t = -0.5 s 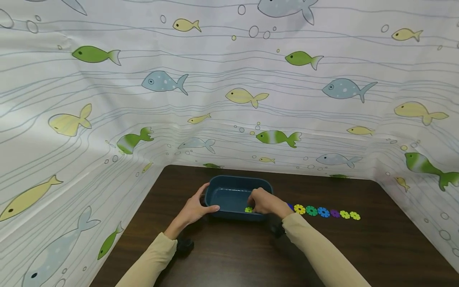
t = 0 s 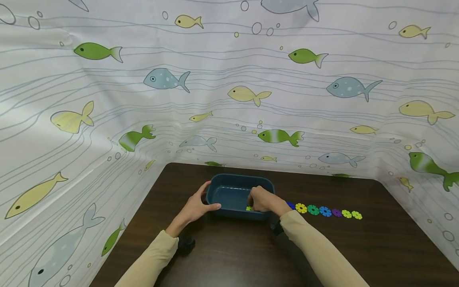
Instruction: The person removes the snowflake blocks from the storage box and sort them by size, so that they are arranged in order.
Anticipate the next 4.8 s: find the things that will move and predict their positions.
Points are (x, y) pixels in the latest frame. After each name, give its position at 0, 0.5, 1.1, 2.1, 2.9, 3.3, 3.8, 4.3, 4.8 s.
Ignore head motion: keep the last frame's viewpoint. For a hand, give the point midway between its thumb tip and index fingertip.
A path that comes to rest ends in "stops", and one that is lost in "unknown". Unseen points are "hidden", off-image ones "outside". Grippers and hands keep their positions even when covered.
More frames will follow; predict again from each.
lime green snowflake block: (250, 209) (249, 208) (248, 206) (262, 193) (301, 194) (323, 198) (349, 204) (364, 208) (367, 215)
right hand: (246, 211) (246, 210) (244, 210) (258, 197) (298, 197) (321, 201) (347, 206) (363, 209) (367, 215)

